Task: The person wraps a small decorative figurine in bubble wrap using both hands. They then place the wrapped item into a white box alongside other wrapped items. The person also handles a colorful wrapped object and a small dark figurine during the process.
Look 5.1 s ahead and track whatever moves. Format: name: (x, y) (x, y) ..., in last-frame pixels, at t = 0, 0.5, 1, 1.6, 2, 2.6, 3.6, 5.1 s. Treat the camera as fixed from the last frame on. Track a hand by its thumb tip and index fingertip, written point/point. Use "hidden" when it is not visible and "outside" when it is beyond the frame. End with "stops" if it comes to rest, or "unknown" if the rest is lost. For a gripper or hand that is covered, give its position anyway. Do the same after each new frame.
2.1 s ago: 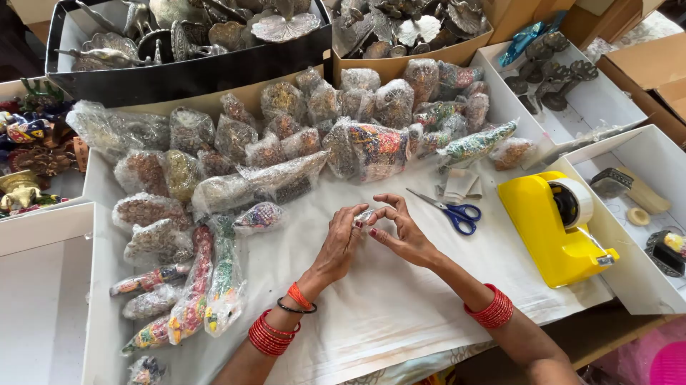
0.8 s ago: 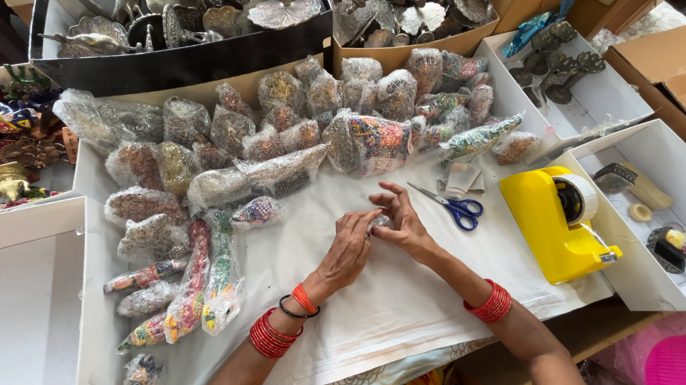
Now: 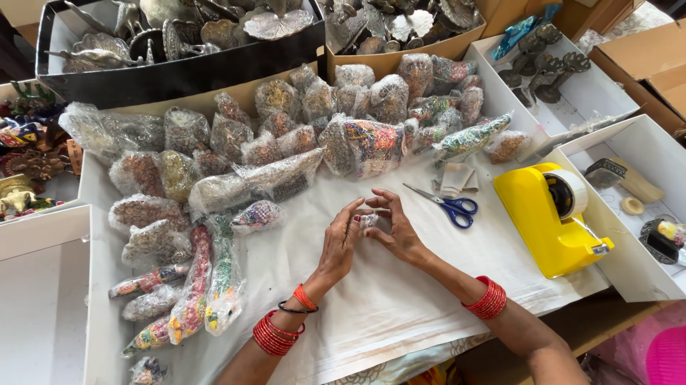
small bubble-wrapped figurine: (367, 221) (363, 218) (352, 218) (367, 227) stops
left hand: (357, 216)/(362, 198) (354, 214)/(357, 196) (333, 206)/(341, 199) (350, 213)/(364, 206) (346, 211)/(361, 207) (361, 218)/(364, 208) (367, 225)/(367, 218) (371, 224)/(370, 220)
right hand: (363, 233)/(375, 190) (372, 240)/(359, 230) (400, 202)/(399, 187) (388, 219)/(384, 218) (390, 215)/(386, 214) (388, 219)/(387, 205) (396, 216)/(403, 202) (390, 223)/(404, 211)

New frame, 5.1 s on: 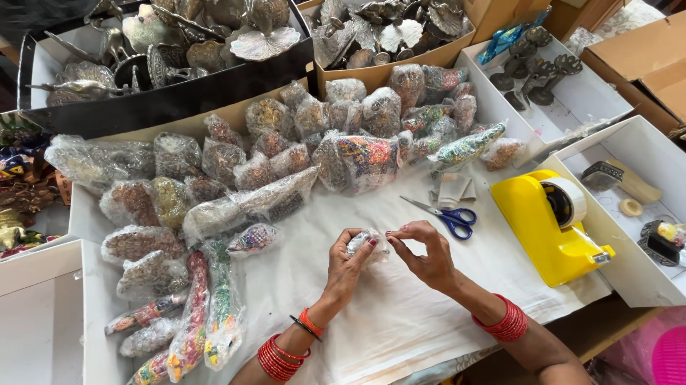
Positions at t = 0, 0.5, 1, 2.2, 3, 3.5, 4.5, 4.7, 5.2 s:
small bubble-wrapped figurine: (367, 248) (374, 251) (376, 254) (360, 235) (371, 234) (368, 242) outside outside outside
left hand: (372, 242)/(371, 237) (374, 242)/(379, 236) (375, 245)/(378, 242) (337, 220)/(346, 210) (368, 250)/(368, 226) (366, 257)/(363, 228) outside outside outside
right hand: (392, 240)/(405, 228) (391, 243)/(406, 227) (388, 242)/(395, 219) (373, 263)/(372, 236) (384, 236)/(380, 228) (381, 248)/(373, 230) (376, 238)/(362, 226) stops

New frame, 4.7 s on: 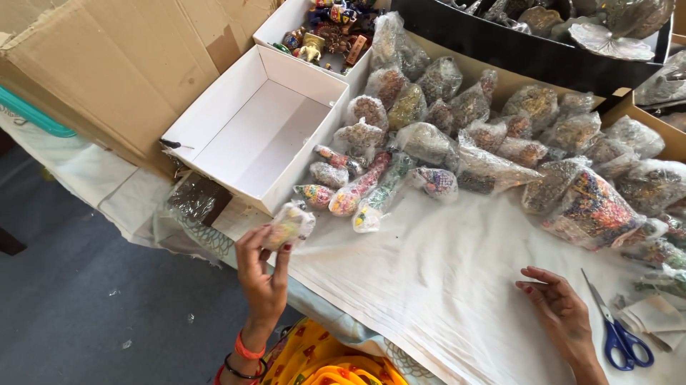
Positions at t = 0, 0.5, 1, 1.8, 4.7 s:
small bubble-wrapped figurine: (288, 226) (308, 227) (308, 228) (306, 233) (306, 233)
left hand: (282, 248)/(265, 229) (309, 247)/(298, 226) (308, 246)/(299, 228) (275, 198)/(263, 183) (352, 9)/outside
right hand: (531, 292)/(530, 272) (532, 292)/(528, 276) (532, 293)/(529, 278) (529, 302)/(526, 288) (513, 302)/(517, 287)

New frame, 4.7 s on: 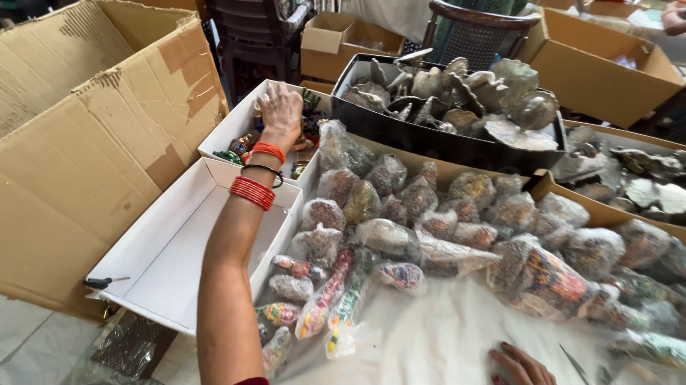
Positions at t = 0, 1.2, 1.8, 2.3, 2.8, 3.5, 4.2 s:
copper deity figurine: hidden (564, 352) (594, 357) (635, 306) (567, 290) (517, 334) (496, 325)
left hand: (290, 112)/(291, 103) (594, 315)/(587, 303) (588, 284)/(590, 277) (610, 333)/(605, 294) (547, 317)/(541, 287) (508, 350)/(500, 327) (487, 342)/(486, 311)
right hand: (497, 371)/(497, 354) outside/(560, 357) outside/(586, 359) (638, 345)/(622, 313) (580, 324)/(572, 291) (517, 354)/(525, 344) (502, 347)/(512, 325)

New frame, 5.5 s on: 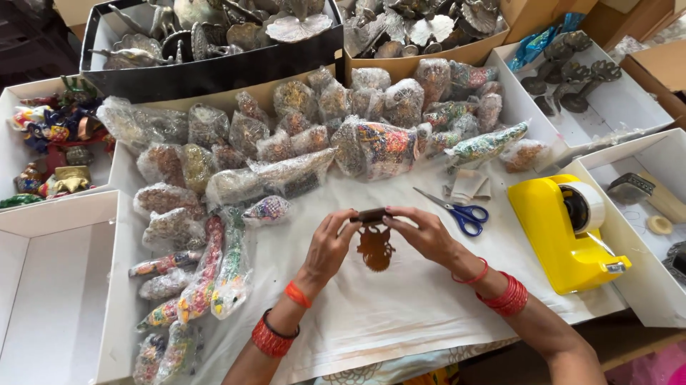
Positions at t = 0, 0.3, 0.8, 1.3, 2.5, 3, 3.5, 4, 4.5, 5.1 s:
copper deity figurine: (374, 240) (378, 247) (384, 253) (371, 207) (361, 194) (364, 196) (362, 198) (364, 206) stops
left hand: (353, 230)/(358, 221) (358, 238)/(363, 229) (358, 237)/(354, 229) (361, 234)/(356, 215) (349, 212)/(343, 202) (350, 214)/(344, 200) (355, 217)/(344, 200) (323, 203)/(328, 191) (306, 188)/(320, 188) (320, 186)/(334, 185)
right hand: (394, 224)/(387, 216) (395, 233)/(390, 226) (398, 229)/(396, 222) (391, 222)/(389, 210) (377, 207)/(376, 191) (378, 208)/(377, 189) (377, 208)/(377, 187) (400, 231)/(399, 194) (590, 238)/(587, 222) outside

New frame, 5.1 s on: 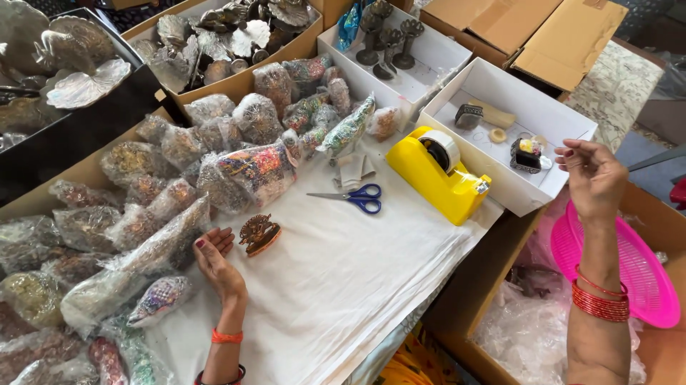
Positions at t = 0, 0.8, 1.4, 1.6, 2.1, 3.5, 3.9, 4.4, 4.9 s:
crumpled piece of bubble wrap: hidden hidden hidden hidden (596, 268) (337, 275) stops
small dark ornate holder with yellow figurine: (526, 154) (526, 154) (526, 154) (526, 154) (526, 154) (531, 146) (523, 133) (521, 141) (524, 149)
left hand: (199, 243)/(217, 232) (205, 240)/(225, 232) (208, 240)/(230, 232) (205, 241)/(228, 232) (203, 242)/(227, 234) (346, 272)/(339, 257) stops
right hand: (570, 149)/(567, 146) (510, 312)/(512, 292) (502, 298)/(510, 286) (521, 285)/(526, 280) (613, 266)/(614, 266) (533, 144)/(535, 133) (529, 138)/(531, 129) (530, 135)/(535, 128) (535, 133)/(532, 128)

